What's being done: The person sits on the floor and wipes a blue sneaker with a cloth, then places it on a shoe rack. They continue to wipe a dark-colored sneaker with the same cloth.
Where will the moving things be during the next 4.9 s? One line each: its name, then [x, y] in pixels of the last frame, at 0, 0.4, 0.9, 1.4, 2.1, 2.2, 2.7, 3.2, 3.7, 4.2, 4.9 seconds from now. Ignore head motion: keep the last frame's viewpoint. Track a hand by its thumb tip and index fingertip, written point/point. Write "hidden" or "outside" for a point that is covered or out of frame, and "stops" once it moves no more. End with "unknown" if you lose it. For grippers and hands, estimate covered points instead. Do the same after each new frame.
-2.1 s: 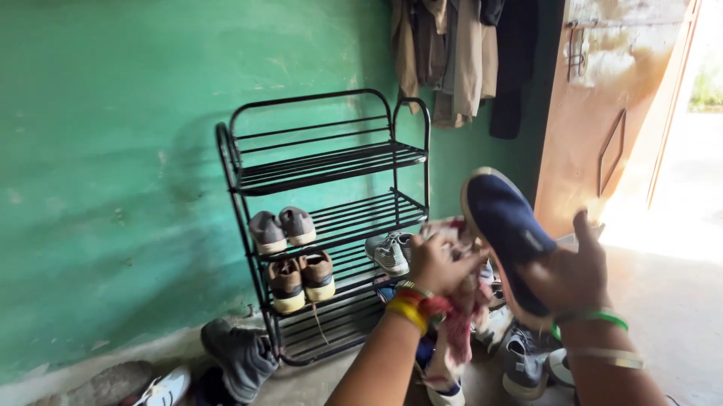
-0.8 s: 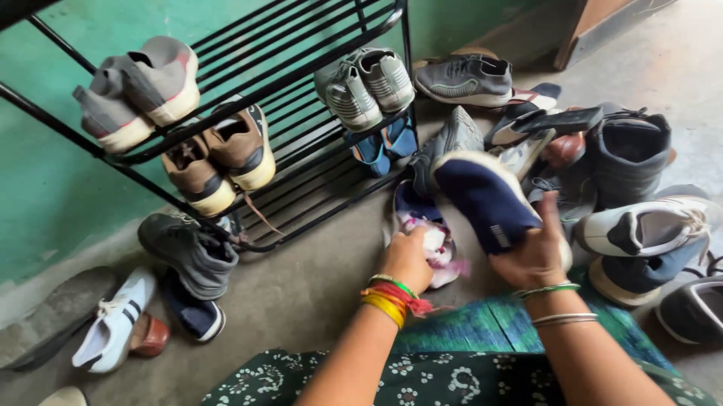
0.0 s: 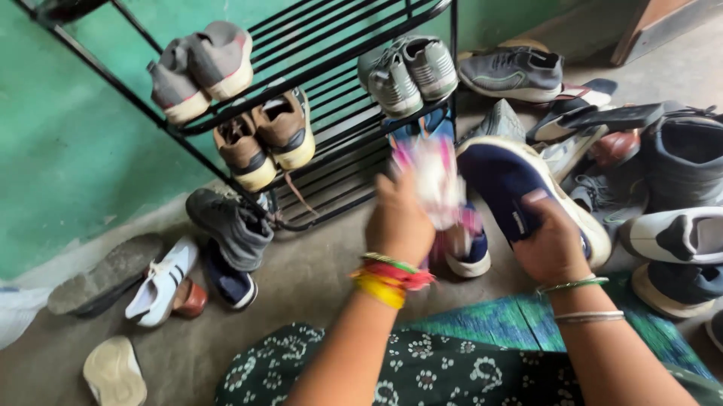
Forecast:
navy slip-on sneaker with cream sole: [525, 197] [564, 226] [559, 223] [517, 226] [520, 208] [542, 220] [565, 194] [507, 205] [511, 209] [508, 198] [523, 205]
pink and white cloth: [432, 186] [505, 187] [502, 166] [433, 183] [433, 174] [456, 177] [427, 229] [412, 246] [379, 282] [416, 239] [363, 256]
navy slip-on sneaker with cream sole: [465, 242] [465, 242] [465, 242] [465, 242] [465, 242] [465, 242] [465, 242] [434, 243] [409, 244] [435, 186] [402, 208]
left hand: [420, 202]/[409, 163] [465, 205]/[489, 176] [454, 213]/[476, 181] [464, 213]/[471, 178] [465, 189]/[468, 173] [495, 207]/[507, 183] [481, 240]/[481, 232] [469, 235]/[457, 235] [394, 285]/[380, 260] [480, 270]/[471, 230] [405, 234]/[394, 219]
right hand: [510, 211]/[511, 196] [484, 233]/[478, 226] [487, 222]/[488, 240] [463, 253]/[461, 250] [471, 235]/[473, 238] [468, 229]/[467, 233] [540, 193]/[533, 220] [513, 216]/[506, 209] [519, 201]/[499, 191] [518, 195]/[500, 183] [497, 221]/[491, 209]

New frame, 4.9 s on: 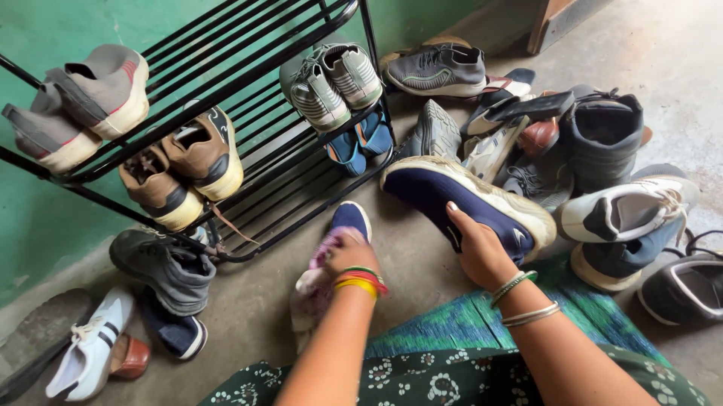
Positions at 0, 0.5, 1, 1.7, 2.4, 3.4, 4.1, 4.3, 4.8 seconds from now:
navy slip-on sneaker with cream sole: [469, 206] [511, 224] [481, 218] [486, 219] hidden [443, 189] [434, 200] [440, 192] [442, 193]
pink and white cloth: [320, 276] [421, 209] [402, 180] [392, 186] [421, 196] [427, 261] [400, 242] [332, 124] [391, 197]
navy slip-on sneaker with cream sole: [349, 226] [352, 269] stops
left hand: [360, 248]/[348, 233] [469, 224]/[474, 196] [434, 190]/[434, 179] [418, 212]/[428, 182] [464, 226]/[480, 209] [409, 208]/[406, 185] [412, 190]/[387, 181] [331, 116]/[284, 94] [385, 205]/[385, 175]
right hand: [446, 226]/[440, 213] [436, 237]/[431, 225] [435, 238]/[434, 246] [446, 218]/[435, 232] [507, 175]/[465, 168] [557, 174]/[451, 175] [442, 219]/[435, 230] [446, 210]/[434, 209] [447, 216]/[437, 209]

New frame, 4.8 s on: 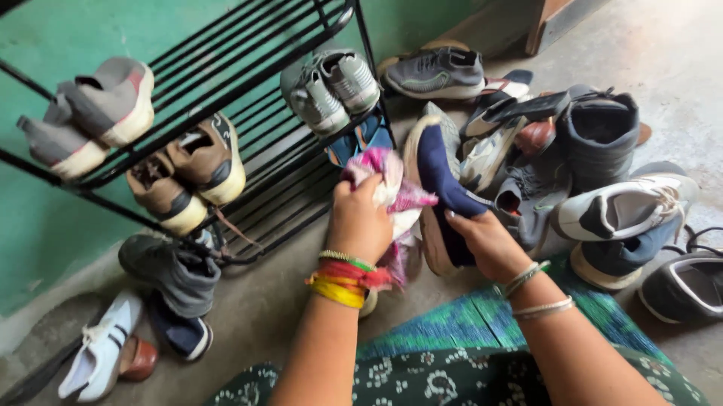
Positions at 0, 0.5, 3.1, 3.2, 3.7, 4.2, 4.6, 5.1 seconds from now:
navy slip-on sneaker with cream sole: [441, 192] [442, 181] [533, 178] [503, 170] [463, 181] [475, 186] [465, 230] [449, 271]
pink and white cloth: [390, 197] [394, 193] [407, 242] [423, 253] [407, 195] [391, 290] [439, 122] [366, 223]
left hand: [383, 205]/[383, 176] [388, 207]/[385, 174] [426, 260]/[418, 232] [423, 263]/[413, 231] [397, 197]/[379, 149] [413, 257]/[406, 234] [426, 209]/[427, 187] [350, 232]/[346, 204]
right hand: [446, 214]/[436, 208] [448, 214]/[436, 210] [555, 174]/[512, 150] [558, 165]/[510, 140] [467, 191]/[454, 189] [512, 178]/[477, 169] [500, 185]/[475, 171] [448, 309]/[459, 295]

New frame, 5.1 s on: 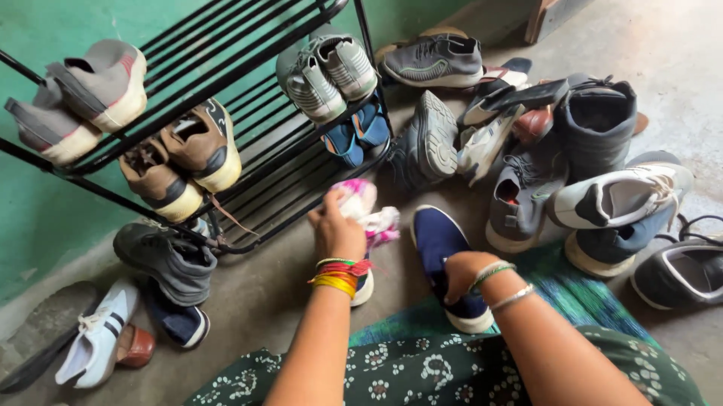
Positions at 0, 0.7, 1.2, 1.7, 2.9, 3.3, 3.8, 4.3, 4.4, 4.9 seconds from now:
navy slip-on sneaker with cream sole: [446, 262] [441, 242] [453, 180] [463, 199] [516, 218] [501, 210] [489, 204] [461, 195] [456, 191] [404, 144]
pink and white cloth: [364, 212] [407, 260] [416, 195] [394, 140] [446, 176] [431, 163] [411, 157] [396, 159] [363, 161] [442, 170]
left hand: [348, 222]/[344, 193] [427, 273]/[412, 250] [415, 244]/[408, 217] [423, 199]/[406, 145] [465, 210]/[470, 197] [448, 199]/[451, 186] [439, 193]/[448, 175] [419, 187]/[410, 174] [409, 184]/[392, 182] [492, 221]/[500, 197]
right hand: [445, 298]/[456, 285] [444, 225]/[441, 235] [502, 171]/[441, 175] [503, 162]/[441, 160] [423, 250]/[432, 226] [413, 242]/[418, 230] [417, 230]/[416, 211] [468, 172]/[438, 167] [471, 173]/[439, 170] [521, 158]/[440, 164]

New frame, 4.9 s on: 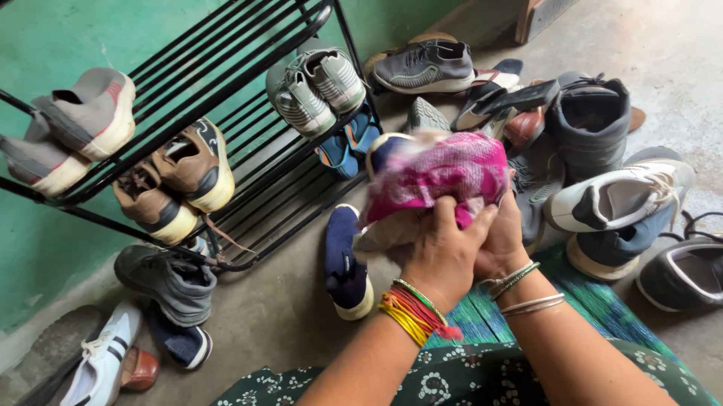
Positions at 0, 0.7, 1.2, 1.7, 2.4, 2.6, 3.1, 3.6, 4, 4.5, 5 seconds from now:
navy slip-on sneaker with cream sole: [395, 158] [435, 237] [398, 224] [403, 201] [407, 179] [389, 245] [426, 190] [426, 198] [417, 207] [487, 207] [506, 215]
pink and white cloth: [435, 183] [363, 191] [334, 149] [393, 182] [386, 223] [328, 215] [356, 222] [353, 213] [312, 187] [402, 150] [436, 142]
left hand: [487, 232]/[494, 207] [387, 180]/[342, 163] [357, 137]/[302, 122] [422, 225]/[408, 196] [420, 258]/[418, 246] [359, 231]/[350, 214] [387, 257]/[383, 239] [369, 239]/[361, 222] [319, 218]/[291, 182] [419, 203]/[421, 169] [447, 204]/[445, 177]
right hand: [514, 167]/[433, 176] [517, 189]/[428, 212] [401, 220]/[398, 231] [443, 206]/[419, 203] [437, 214]/[414, 214] [416, 220]/[401, 229] [448, 208]/[422, 200] [473, 207]/[446, 194] [519, 193]/[419, 189] [446, 226]/[437, 212] [437, 232]/[449, 238]

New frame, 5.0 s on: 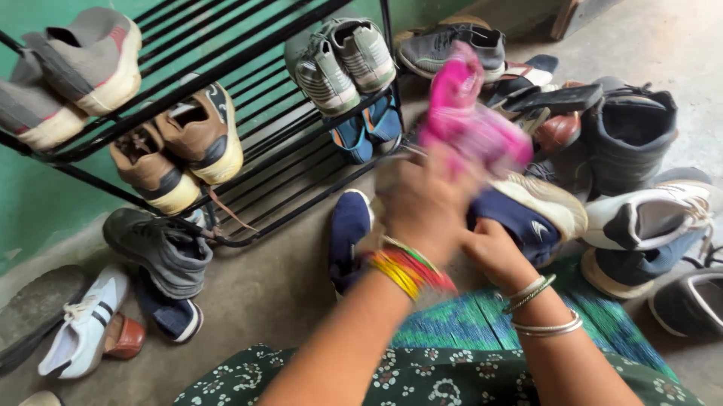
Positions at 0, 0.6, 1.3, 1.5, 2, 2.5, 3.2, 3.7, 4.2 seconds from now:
navy slip-on sneaker with cream sole: [522, 214] [502, 192] [501, 202] [497, 204] [505, 205] [512, 205] [522, 198] [515, 194] [491, 201]
pink and white cloth: [465, 130] [384, 148] [406, 160] [405, 170] [378, 154] [386, 98] [301, 75] [405, 164] [408, 193]
left hand: [470, 198]/[471, 169] [392, 158]/[385, 120] [422, 185]/[411, 147] [428, 195]/[415, 156] [388, 180]/[398, 148] [363, 144]/[345, 90] [281, 145]/[222, 111] [356, 179]/[357, 154] [400, 220]/[400, 196]
right hand: [448, 225]/[459, 232] [506, 202]/[479, 183] [565, 166]/[468, 161] [561, 172]/[465, 164] [462, 227]/[460, 194] [459, 214]/[447, 211] [477, 209]/[465, 219] [484, 214]/[479, 198] [510, 171]/[481, 164]

